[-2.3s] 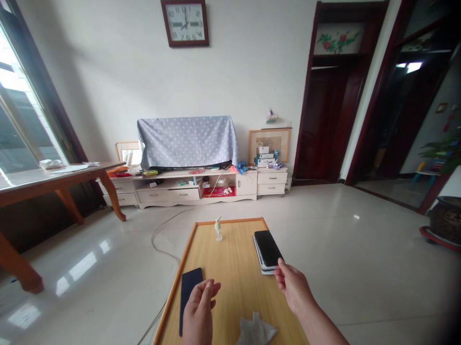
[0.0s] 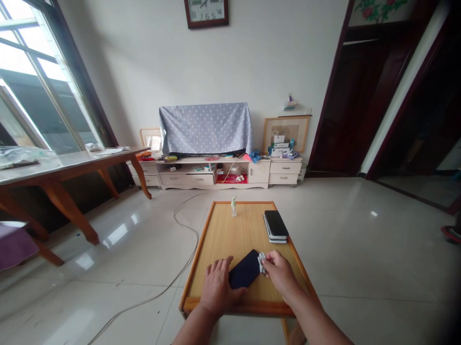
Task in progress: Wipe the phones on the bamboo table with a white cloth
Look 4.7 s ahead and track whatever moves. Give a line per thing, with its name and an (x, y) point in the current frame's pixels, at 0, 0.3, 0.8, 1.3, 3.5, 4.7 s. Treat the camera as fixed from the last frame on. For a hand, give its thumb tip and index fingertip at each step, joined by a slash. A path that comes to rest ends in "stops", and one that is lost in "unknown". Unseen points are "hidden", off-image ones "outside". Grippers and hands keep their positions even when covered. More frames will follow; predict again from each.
small white cloth: (262, 263) (258, 260) (243, 268) (249, 257) (253, 262) (240, 271)
left hand: (241, 291)/(233, 260) (240, 293)/(232, 271) (235, 293)/(229, 276) (234, 295)/(227, 273) (234, 301)/(223, 280) (233, 299)/(224, 277)
right hand: (263, 258)/(264, 262) (262, 258)/(260, 258) (242, 281)/(241, 269) (243, 275)/(244, 263) (249, 279)/(248, 269) (242, 284)/(239, 273)

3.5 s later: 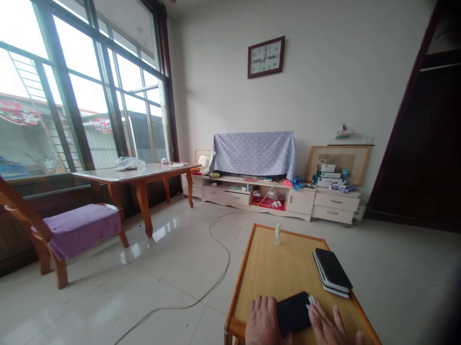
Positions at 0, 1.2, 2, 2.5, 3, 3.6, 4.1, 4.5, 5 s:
red-backed smartphone: (290, 314) (292, 313) (295, 311) (298, 310) (298, 308) stops
small white cloth: (311, 302) (296, 307) (288, 305) (293, 307) (322, 299) (308, 304) (284, 305) (284, 300) (307, 301)
left hand: (292, 339)/(277, 310) (290, 336)/(277, 306) (289, 329)/(279, 310) (294, 330)/(283, 308) (293, 332)/(286, 307) (290, 328)/(284, 304) (286, 322)/(281, 298) (287, 319)/(281, 297) (291, 329)/(284, 303)
right hand: (308, 321)/(303, 309) (299, 324)/(293, 309) (290, 323)/(285, 309) (300, 327)/(294, 310) (323, 312)/(319, 300) (308, 317)/(302, 306) (291, 318)/(283, 304) (286, 310)/(277, 298) (307, 316)/(306, 303)

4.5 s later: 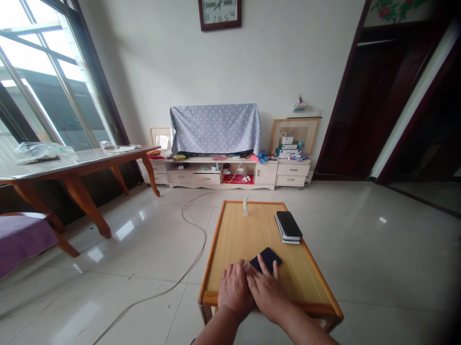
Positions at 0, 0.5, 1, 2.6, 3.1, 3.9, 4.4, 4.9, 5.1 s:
red-backed smartphone: (261, 265) (259, 267) (261, 268) hidden hidden (260, 254) stops
small white cloth: (248, 266) (268, 260) (250, 266) (268, 251) (270, 248) (276, 247) (265, 253) (265, 259) (266, 258)
right hand: (249, 276)/(242, 266) (267, 274)/(267, 262) (255, 275)/(251, 266) (275, 260)/(267, 253) (276, 254)/(270, 254) (280, 239)/(277, 240) (267, 242)/(265, 245) (272, 242)/(268, 242) (273, 241)/(269, 240)

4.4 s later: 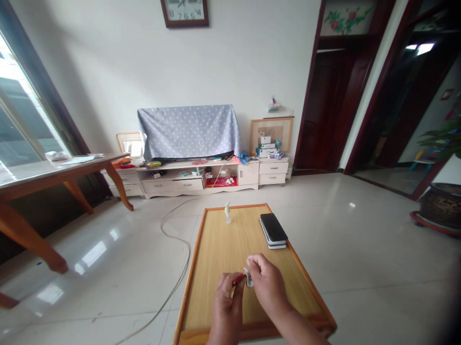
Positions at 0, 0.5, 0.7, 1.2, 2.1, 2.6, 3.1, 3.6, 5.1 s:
red-backed smartphone: (240, 279) (241, 282) (243, 278) (243, 272) (253, 276) (249, 281) (250, 281) (247, 285) (244, 295)
small white cloth: (249, 277) (249, 283) (250, 281) (262, 269) (278, 288) (273, 291) (273, 280) (261, 280) (253, 299)
left hand: (243, 285)/(246, 279) (244, 287)/(247, 279) (243, 287)/(246, 280) (230, 272)/(235, 268) (247, 292)/(250, 282) (247, 301)/(242, 276) (246, 304)/(247, 284) (249, 304)/(249, 282) (242, 316)/(234, 296)
right hand: (250, 262)/(248, 265) (255, 260)/(251, 259) (256, 258)/(252, 257) (269, 249)/(265, 248) (266, 258)/(264, 268) (263, 263)/(261, 273) (271, 258)/(272, 265) (263, 267)/(258, 263) (268, 281)/(259, 271)

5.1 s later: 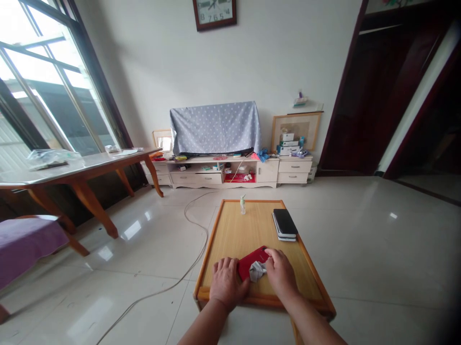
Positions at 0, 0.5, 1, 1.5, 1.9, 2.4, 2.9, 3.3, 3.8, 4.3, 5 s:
small white cloth: (257, 270) (259, 262) (262, 251) (250, 255) (245, 252) (260, 253) (253, 255) (256, 256) (261, 258) (251, 264) (258, 253)
left hand: (247, 279)/(242, 265) (247, 279)/(239, 260) (244, 280)/(239, 261) (243, 278)/(236, 257) (243, 276)/(236, 254) (245, 280)/(238, 259) (245, 281)/(239, 261) (246, 280)/(240, 263) stops
right hand: (272, 259)/(265, 251) (253, 274)/(253, 263) (255, 262)/(258, 255) (245, 268)/(245, 256) (244, 260)/(243, 252) (269, 250)/(264, 248) (257, 250)/(260, 244) (260, 253)/(256, 253) (263, 260)/(259, 261) (248, 275)/(247, 263) (251, 263)/(255, 254)

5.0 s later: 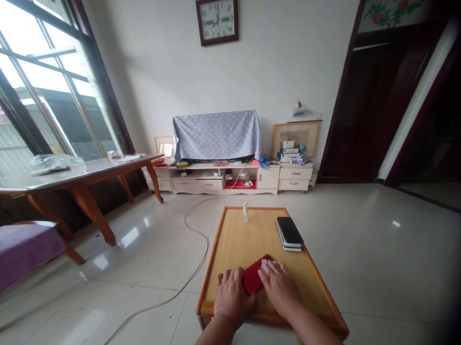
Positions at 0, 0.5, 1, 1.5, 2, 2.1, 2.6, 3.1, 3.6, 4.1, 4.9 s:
small white cloth: (265, 265) (263, 263) (263, 255) (255, 263) (261, 273) (257, 283) (260, 276) (253, 271) (253, 264) (264, 254) (251, 280)
left hand: (253, 292)/(247, 277) (252, 290)/(244, 272) (252, 294)/(243, 271) (249, 289)/(243, 272) (251, 290)/(245, 273) (251, 291)/(246, 274) (252, 291)/(246, 276) (249, 289)/(245, 274) (247, 288)/(241, 269) (250, 297)/(243, 272) (248, 294)/(245, 274)
right hand: (259, 275)/(261, 265) (253, 276)/(252, 267) (257, 266)/(258, 258) (249, 275)/(247, 267) (257, 287)/(254, 275) (254, 295)/(249, 280) (257, 290)/(252, 278) (251, 282)/(246, 273) (250, 276)/(245, 269) (261, 264)/(260, 255) (248, 299)/(241, 290)

